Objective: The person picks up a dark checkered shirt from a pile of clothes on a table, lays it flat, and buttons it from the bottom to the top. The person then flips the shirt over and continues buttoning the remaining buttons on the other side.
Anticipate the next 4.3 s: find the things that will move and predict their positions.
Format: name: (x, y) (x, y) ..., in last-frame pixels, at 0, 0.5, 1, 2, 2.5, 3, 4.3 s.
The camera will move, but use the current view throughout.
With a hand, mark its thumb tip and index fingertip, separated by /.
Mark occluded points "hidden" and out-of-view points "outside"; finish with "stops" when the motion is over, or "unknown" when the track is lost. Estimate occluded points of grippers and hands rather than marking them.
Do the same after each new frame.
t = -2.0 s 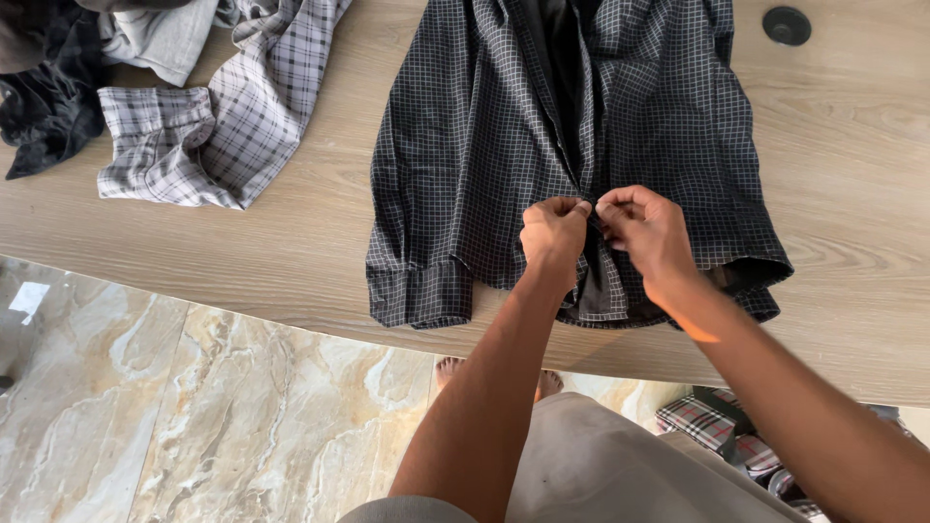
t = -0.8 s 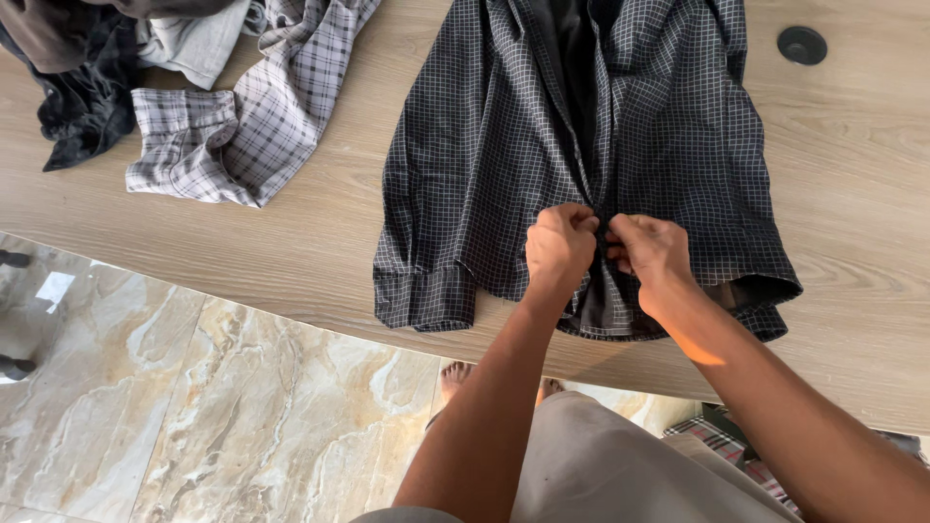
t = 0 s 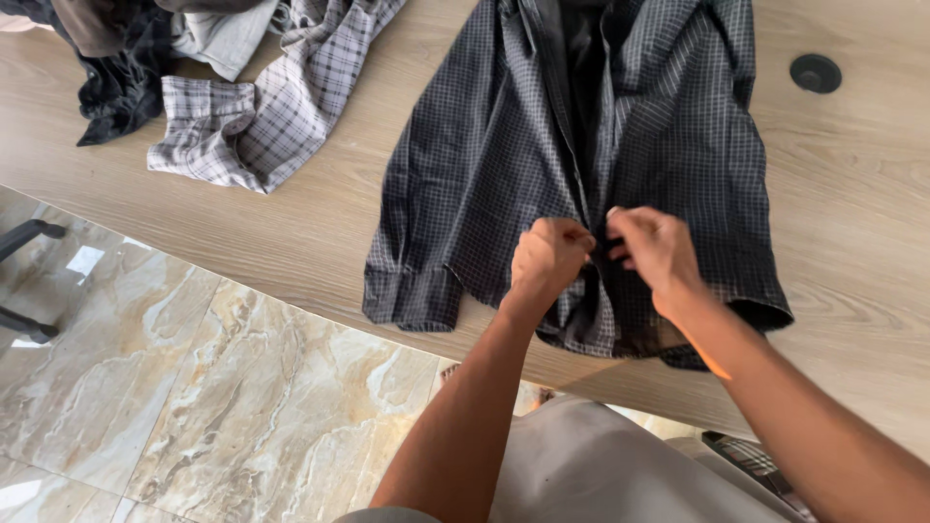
dark checkered shirt: (584, 157) (594, 174) (597, 176) (580, 169) (592, 173) stops
left hand: (589, 241)/(588, 243) (583, 200)/(583, 200) (629, 193)/(616, 198) (609, 179)/(599, 183) (612, 185)/(613, 191) (615, 183)/(613, 193) (602, 178)/(605, 187)
right hand: (611, 215)/(607, 229) (623, 206)/(626, 214) (645, 211)/(651, 209) (632, 182)/(626, 193) (627, 184)/(620, 205) (634, 188)/(626, 190) (610, 193)/(616, 191)

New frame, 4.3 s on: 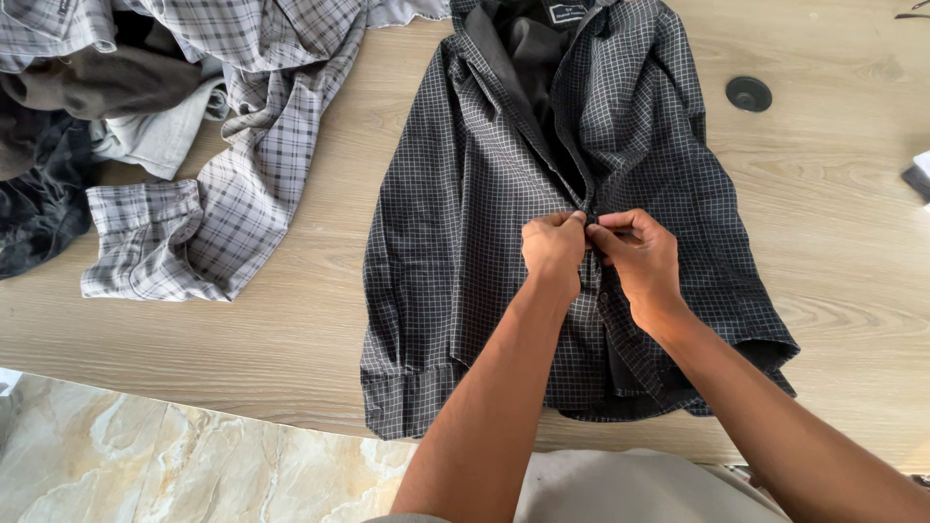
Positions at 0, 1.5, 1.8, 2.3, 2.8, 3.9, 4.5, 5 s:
dark checkered shirt: (567, 212) (566, 214) (565, 216) (566, 214) (561, 215) (563, 222) (556, 229) (549, 231)
left hand: (580, 215)/(583, 221) (584, 215)/(579, 223) (586, 214)/(584, 226) (588, 226)/(581, 238) (570, 188)/(567, 188) (597, 176)/(595, 183) (587, 180)/(587, 183) (585, 176)/(586, 179)
right hand: (592, 230)/(596, 227) (600, 219)/(601, 224) (601, 225)/(599, 218) (602, 214)/(600, 217) (582, 212)/(583, 210) (600, 183)/(602, 192) (602, 181)/(594, 188) (602, 182)/(595, 186)

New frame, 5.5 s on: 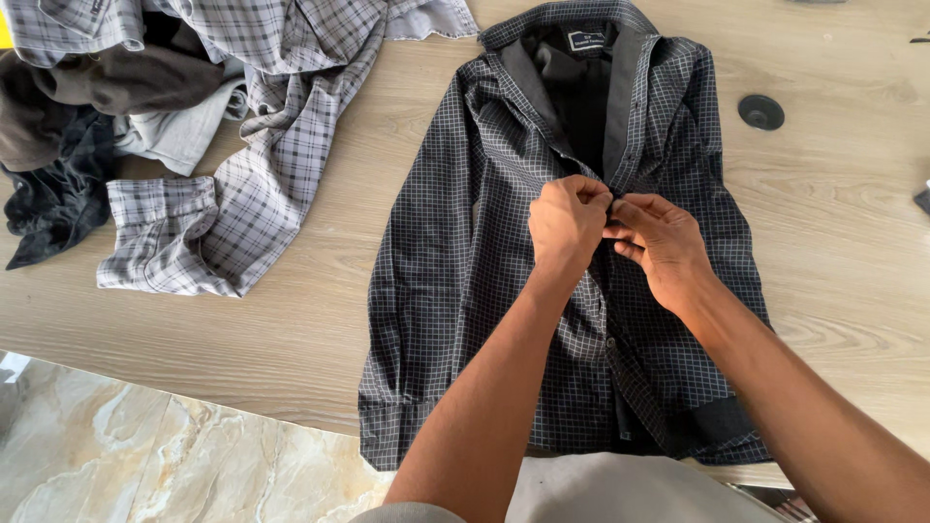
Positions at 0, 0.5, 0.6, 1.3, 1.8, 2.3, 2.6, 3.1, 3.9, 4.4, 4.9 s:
dark checkered shirt: (567, 247) (574, 244) (574, 245) (565, 248) (565, 249) (572, 247) (574, 249) (583, 251) (578, 244) (588, 234) (586, 246)
left hand: (604, 195)/(603, 199) (607, 200)/(603, 204) (600, 200)/(597, 204) (589, 207)/(591, 212) (594, 209)/(593, 215) (610, 219)/(606, 216) (617, 215)/(615, 212) (603, 203)/(613, 194) (623, 160)/(614, 166) (668, 85)/(660, 89) (666, 134)/(663, 137)
right hand: (616, 205)/(617, 207) (604, 213)/(611, 216) (606, 211)/(609, 215) (606, 211)/(601, 212) (605, 220)/(609, 218) (628, 178)/(625, 184) (626, 180)/(620, 187) (639, 182)/(642, 190) (645, 184)/(653, 183) (702, 106)/(704, 117) (677, 141)/(673, 142)

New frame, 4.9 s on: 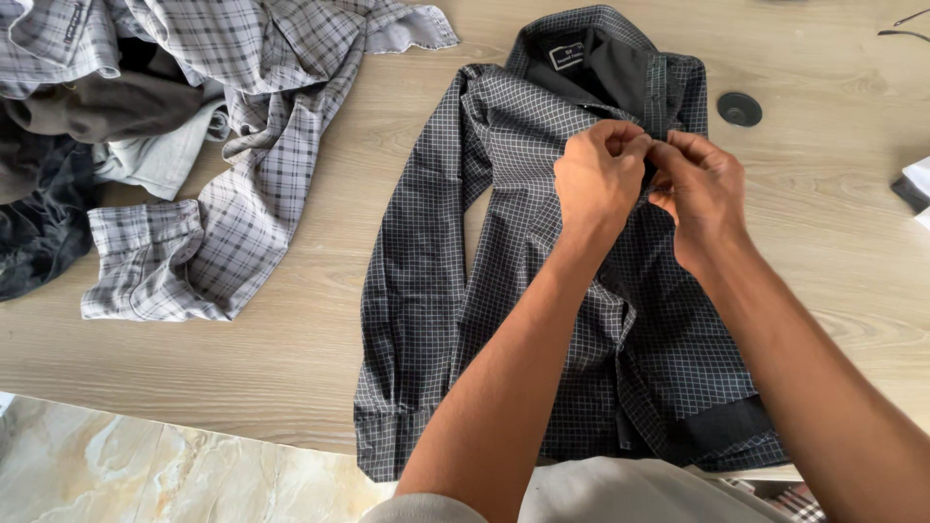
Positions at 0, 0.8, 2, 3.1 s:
left hand: (641, 137)/(638, 139) (617, 179)/(614, 181) (593, 189)/(593, 197) (572, 190)/(566, 188)
right hand: (652, 143)/(648, 145) (629, 185)/(630, 190) (604, 199)/(605, 193) (632, 182)/(643, 191)

